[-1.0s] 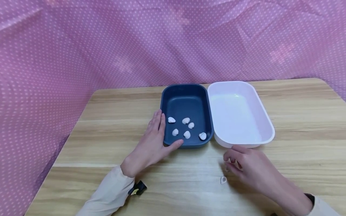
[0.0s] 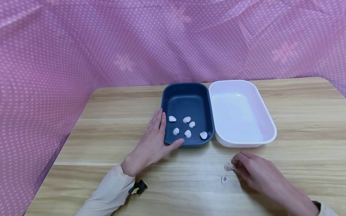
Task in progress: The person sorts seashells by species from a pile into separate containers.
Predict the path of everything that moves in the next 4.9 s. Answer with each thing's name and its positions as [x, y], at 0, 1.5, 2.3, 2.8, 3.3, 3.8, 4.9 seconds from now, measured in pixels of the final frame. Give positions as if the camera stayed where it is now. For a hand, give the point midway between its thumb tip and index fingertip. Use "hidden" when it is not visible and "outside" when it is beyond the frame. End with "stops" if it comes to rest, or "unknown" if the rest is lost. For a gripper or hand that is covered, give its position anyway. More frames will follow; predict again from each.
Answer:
small brown seashell: [233, 167] [241, 135] [237, 118] [235, 115] stops
right hand: [230, 168] [239, 137] [236, 120] [233, 116] [233, 117] [237, 125] [221, 165]

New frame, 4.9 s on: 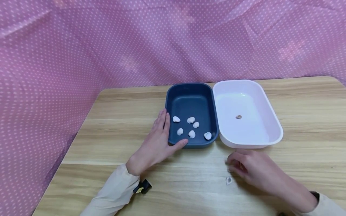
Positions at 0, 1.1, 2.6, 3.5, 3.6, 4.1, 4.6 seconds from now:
small tan seashell: [230, 168] [231, 169] [233, 168] [234, 167] [234, 167] [234, 168] [240, 157]
right hand: [225, 166] [227, 168] [229, 168] [231, 168] [231, 168] [230, 169] [239, 159]

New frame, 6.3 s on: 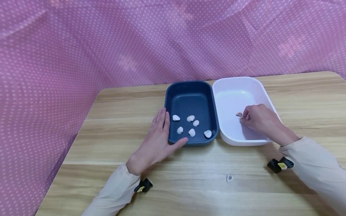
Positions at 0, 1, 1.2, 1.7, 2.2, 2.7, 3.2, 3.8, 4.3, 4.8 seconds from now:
small whitish seashell: [229, 178] [229, 178] [229, 178] [229, 176] [233, 171] [233, 170] [235, 171] [236, 158] [244, 129] [238, 120]
right hand: [240, 120] [239, 148] [230, 166] [225, 175] [229, 172] [230, 172] [231, 171] [233, 162] [241, 132] [235, 122]

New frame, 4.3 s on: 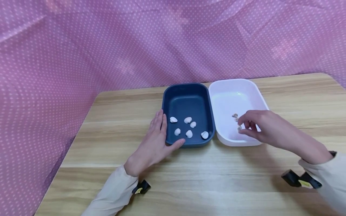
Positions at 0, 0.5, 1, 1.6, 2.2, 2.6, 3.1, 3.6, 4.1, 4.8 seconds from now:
small whitish seashell: [240, 129] [234, 120] [233, 118] [232, 115] [232, 116] [232, 118] stops
right hand: [237, 131] [231, 122] [230, 120] [229, 116] [230, 116] [231, 119] stops

